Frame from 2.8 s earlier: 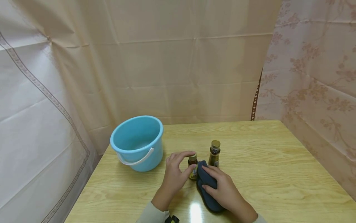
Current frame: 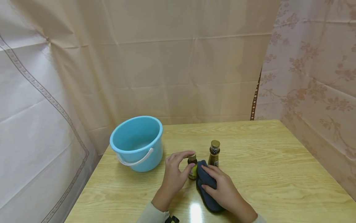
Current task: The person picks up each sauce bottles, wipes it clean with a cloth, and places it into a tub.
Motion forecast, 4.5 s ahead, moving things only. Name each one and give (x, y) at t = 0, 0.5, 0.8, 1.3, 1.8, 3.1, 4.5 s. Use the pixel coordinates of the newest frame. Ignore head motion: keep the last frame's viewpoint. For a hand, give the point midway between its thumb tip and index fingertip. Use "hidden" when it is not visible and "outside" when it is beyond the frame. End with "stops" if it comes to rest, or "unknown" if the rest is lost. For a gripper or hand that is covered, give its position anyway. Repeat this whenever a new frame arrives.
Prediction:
small sauce bottle with green label: (193, 168) (193, 168) (193, 168) (193, 168) (193, 168) (187, 166) (166, 128)
left hand: (195, 159) (195, 158) (195, 158) (195, 158) (196, 158) (191, 157) (170, 115)

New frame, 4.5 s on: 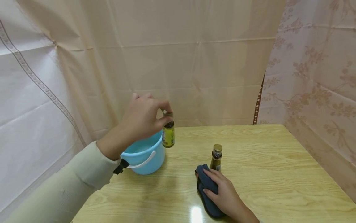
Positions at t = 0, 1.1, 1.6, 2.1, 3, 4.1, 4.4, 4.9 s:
small sauce bottle with green label: (169, 131) (142, 124) (143, 132) (143, 138) (144, 143) stops
left hand: (173, 119) (145, 111) (142, 121) (143, 128) (143, 135) (145, 132) stops

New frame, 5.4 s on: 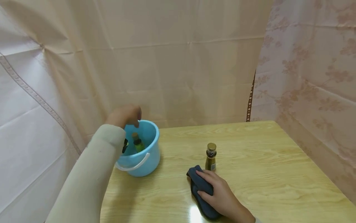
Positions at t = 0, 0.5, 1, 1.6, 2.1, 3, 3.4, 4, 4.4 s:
brown sauce bottle with gold cap: (211, 158) (211, 158) (211, 158) (210, 158) (209, 159) (197, 165) (194, 167) stops
dark blue cloth: (203, 191) (213, 191) (225, 192) (230, 191) (230, 187) (222, 173) (215, 173) (211, 175) (209, 177)
left hand: (142, 124) (167, 118) (200, 137) (215, 148) (214, 150) (201, 155) (198, 157) stops
right hand: (197, 181) (206, 181) (219, 183) (224, 180) (224, 175) (219, 161) (211, 162) (207, 165) (203, 167)

